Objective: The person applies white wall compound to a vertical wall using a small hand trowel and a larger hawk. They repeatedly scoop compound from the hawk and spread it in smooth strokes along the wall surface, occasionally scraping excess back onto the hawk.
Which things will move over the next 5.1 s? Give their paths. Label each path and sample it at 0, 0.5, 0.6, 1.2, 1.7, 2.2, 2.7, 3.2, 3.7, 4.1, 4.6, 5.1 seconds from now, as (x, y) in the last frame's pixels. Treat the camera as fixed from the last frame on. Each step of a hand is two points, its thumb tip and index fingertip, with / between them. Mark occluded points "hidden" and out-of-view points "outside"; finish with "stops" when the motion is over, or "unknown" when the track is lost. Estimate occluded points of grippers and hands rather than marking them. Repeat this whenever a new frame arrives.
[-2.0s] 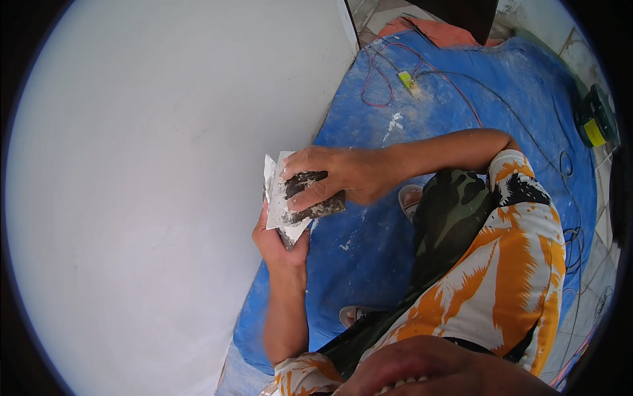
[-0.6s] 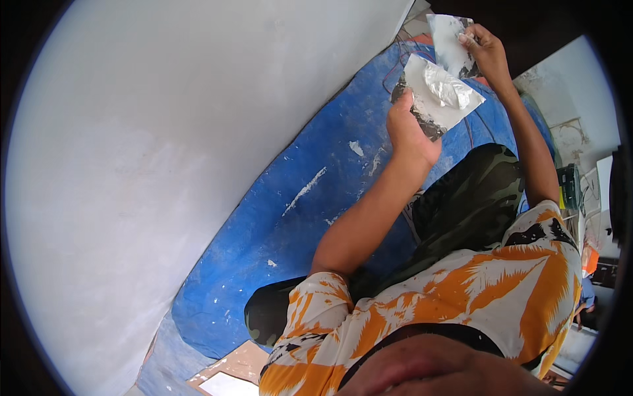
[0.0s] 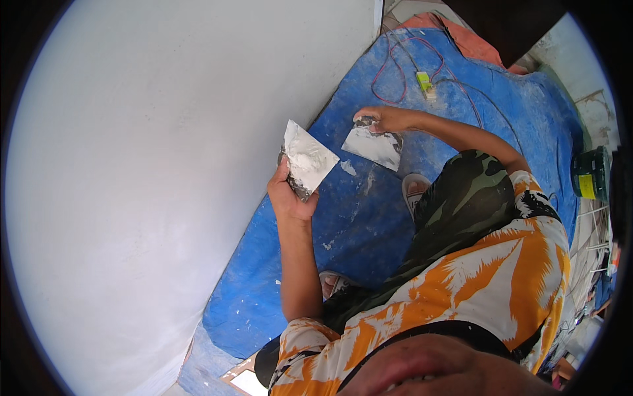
metal plastering blade heaped with white compound: (307, 161) (318, 197) (317, 197) (314, 193) (310, 178) (277, 193) (280, 214) (280, 211) (278, 201) (282, 188) (288, 176) (241, 194)
metal putty scraper with dark grip: (374, 145) (375, 110) (380, 110) (379, 100) (380, 130) (375, 98) (365, 76) (379, 75) (372, 131) (363, 142) (345, 162) (349, 66)
blue tarp: (420, 158) (406, 157) (408, 158) (411, 152) (452, 146) (452, 146) (404, 151) (407, 149) (413, 150) stops
left hand: (284, 156)/(295, 147) (296, 190)/(304, 184) (295, 192)/(303, 186) (292, 188)/(299, 182) (291, 168)/(300, 162) (258, 185)/(268, 177) (261, 207)/(271, 201) (261, 204)/(270, 197) (258, 196)/(267, 188) (261, 179)/(270, 171) (266, 167)/(275, 161) (228, 191)/(235, 181)
right hand: (365, 125)/(359, 123) (353, 106)/(348, 99) (361, 108)/(359, 103) (355, 94)/(357, 91) (391, 125)/(382, 121) (363, 74)/(361, 70) (352, 62)/(351, 59) (365, 65)/(366, 63) (369, 98)/(362, 118) (365, 145)/(359, 139) (349, 160)/(327, 169) (354, 73)/(348, 65)

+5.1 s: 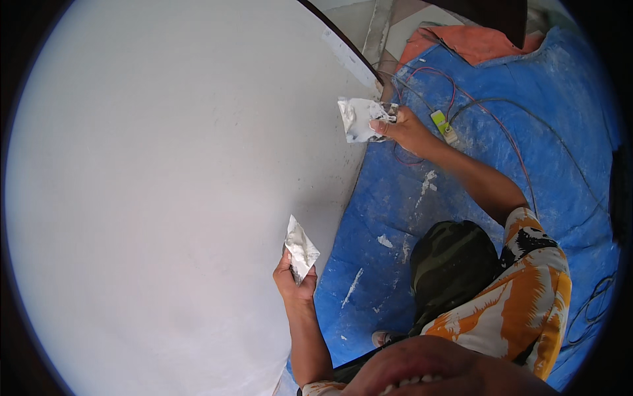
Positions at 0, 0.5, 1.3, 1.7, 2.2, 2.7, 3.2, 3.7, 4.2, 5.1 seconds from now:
metal plastering blade heaped with white compound: (301, 250) (312, 315) (327, 302) (327, 299) (328, 299) (327, 301) (328, 286) (330, 284) (330, 286) (329, 275)
metal putty scraper with dark grip: (366, 120) (324, 35) (359, 36) (361, 40) (345, 33) (366, 50) (359, 56) (347, 58) (357, 51) (372, 69)
left hand: (289, 250)/(295, 240) (299, 313)/(302, 302) (318, 303)/(317, 291) (316, 299)/(317, 286) (320, 297)/(322, 288) (317, 299)/(322, 290) (316, 284)/(320, 273) (317, 283)/(320, 270) (317, 284)/(321, 276) (316, 274)/(319, 266)
right hand: (372, 126)/(365, 119) (331, 56)/(324, 40) (354, 43)/(352, 28) (361, 46)/(354, 31) (349, 47)/(341, 31) (367, 60)/(363, 43) (365, 71)/(357, 52) (360, 67)/(349, 50) (359, 66)/(356, 46) (365, 82)/(364, 67)

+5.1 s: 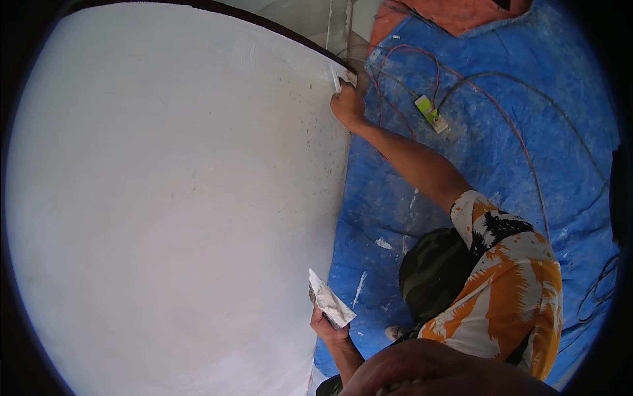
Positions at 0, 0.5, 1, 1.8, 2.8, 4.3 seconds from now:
metal putty scraper with dark grip: (337, 81) (321, 75) (324, 86) (290, 96) (351, 76) (338, 65)
right hand: (332, 98)/(329, 80) (321, 89)/(317, 69) (324, 98)/(316, 78) (310, 101)/(298, 83) (353, 85)/(348, 71) (344, 73)/(338, 57)

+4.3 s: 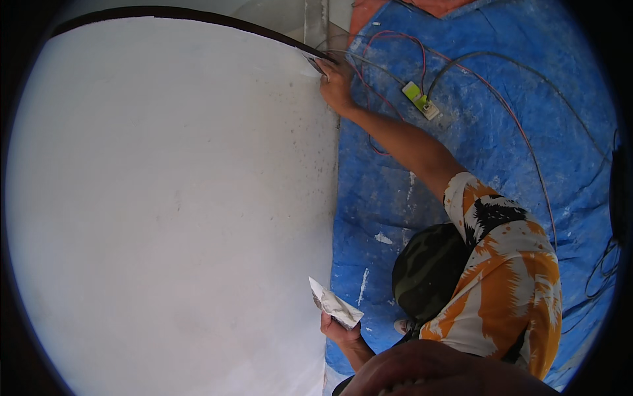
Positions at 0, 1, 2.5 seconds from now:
metal putty scraper with dark grip: (318, 66) (324, 89) (264, 88)
right hand: (326, 74)/(317, 58) (328, 99)/(315, 81) (286, 106)/(275, 79)

